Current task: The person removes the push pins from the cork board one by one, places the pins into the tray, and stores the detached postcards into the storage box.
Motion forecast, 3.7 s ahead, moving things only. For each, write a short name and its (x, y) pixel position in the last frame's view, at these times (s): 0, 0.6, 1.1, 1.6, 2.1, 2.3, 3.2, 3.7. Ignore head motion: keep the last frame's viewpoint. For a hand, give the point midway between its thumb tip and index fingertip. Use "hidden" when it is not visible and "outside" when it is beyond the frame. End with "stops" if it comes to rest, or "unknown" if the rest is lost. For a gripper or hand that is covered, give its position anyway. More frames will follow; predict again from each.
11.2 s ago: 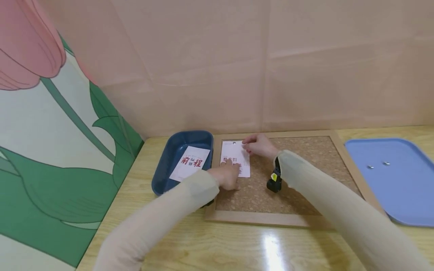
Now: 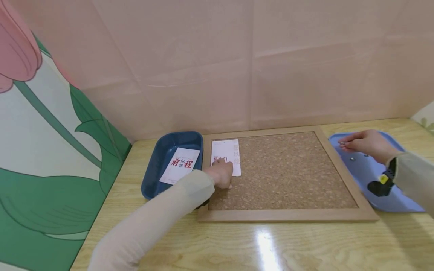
right hand: (350, 142) (355, 146) (352, 148) (352, 146) (345, 140) (343, 140) (320, 137) unknown

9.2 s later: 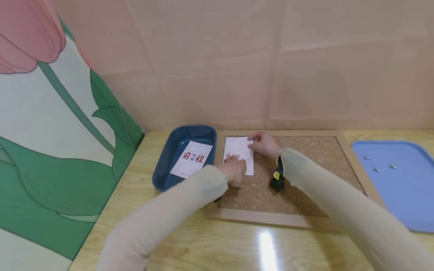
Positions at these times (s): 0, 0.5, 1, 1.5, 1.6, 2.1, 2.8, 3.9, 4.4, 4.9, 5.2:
left hand: (251, 175) (251, 169) (251, 163) (246, 155) (244, 154) (235, 153) (215, 153) (194, 152) (187, 152) (181, 151) (178, 150)

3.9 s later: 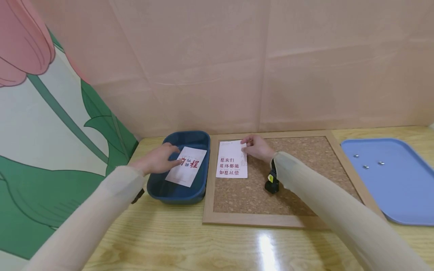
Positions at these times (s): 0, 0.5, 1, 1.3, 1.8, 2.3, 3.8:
left hand: (188, 157) (181, 157) (175, 157) (172, 156) (171, 158) (167, 156) unknown

